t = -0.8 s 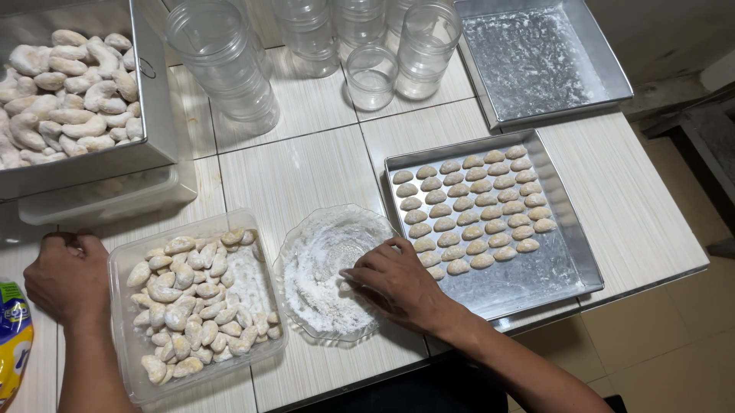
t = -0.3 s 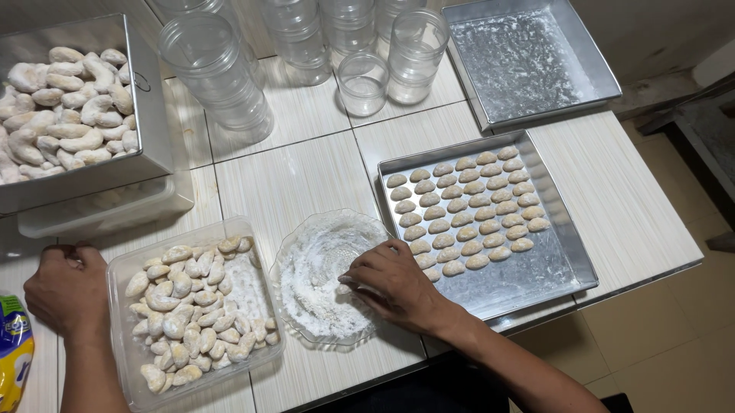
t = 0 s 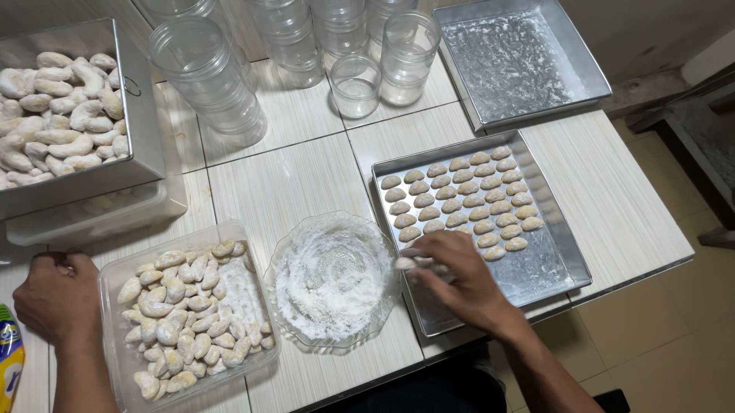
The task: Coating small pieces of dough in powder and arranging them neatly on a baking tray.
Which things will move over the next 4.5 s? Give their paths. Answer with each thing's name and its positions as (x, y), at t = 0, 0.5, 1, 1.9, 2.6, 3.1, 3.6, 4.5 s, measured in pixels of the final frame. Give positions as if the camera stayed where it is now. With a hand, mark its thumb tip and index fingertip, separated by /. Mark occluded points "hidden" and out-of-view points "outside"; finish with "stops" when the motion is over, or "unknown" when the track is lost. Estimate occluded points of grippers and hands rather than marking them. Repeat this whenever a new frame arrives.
small oval dough piece: (404, 263) (538, 239) stops
left hand: (66, 257)/(67, 264) (67, 258)/(71, 274) (67, 257)/(72, 271) (65, 259)/(70, 266) (48, 264)/(56, 267) (52, 260)/(63, 264) stops
right hand: (411, 276)/(405, 255) (544, 250)/(542, 232) (537, 243)/(545, 242) (530, 250)/(529, 236) (348, 290)/(351, 289) (353, 282)/(334, 280) (295, 319)/(286, 315) (255, 322)/(251, 333)

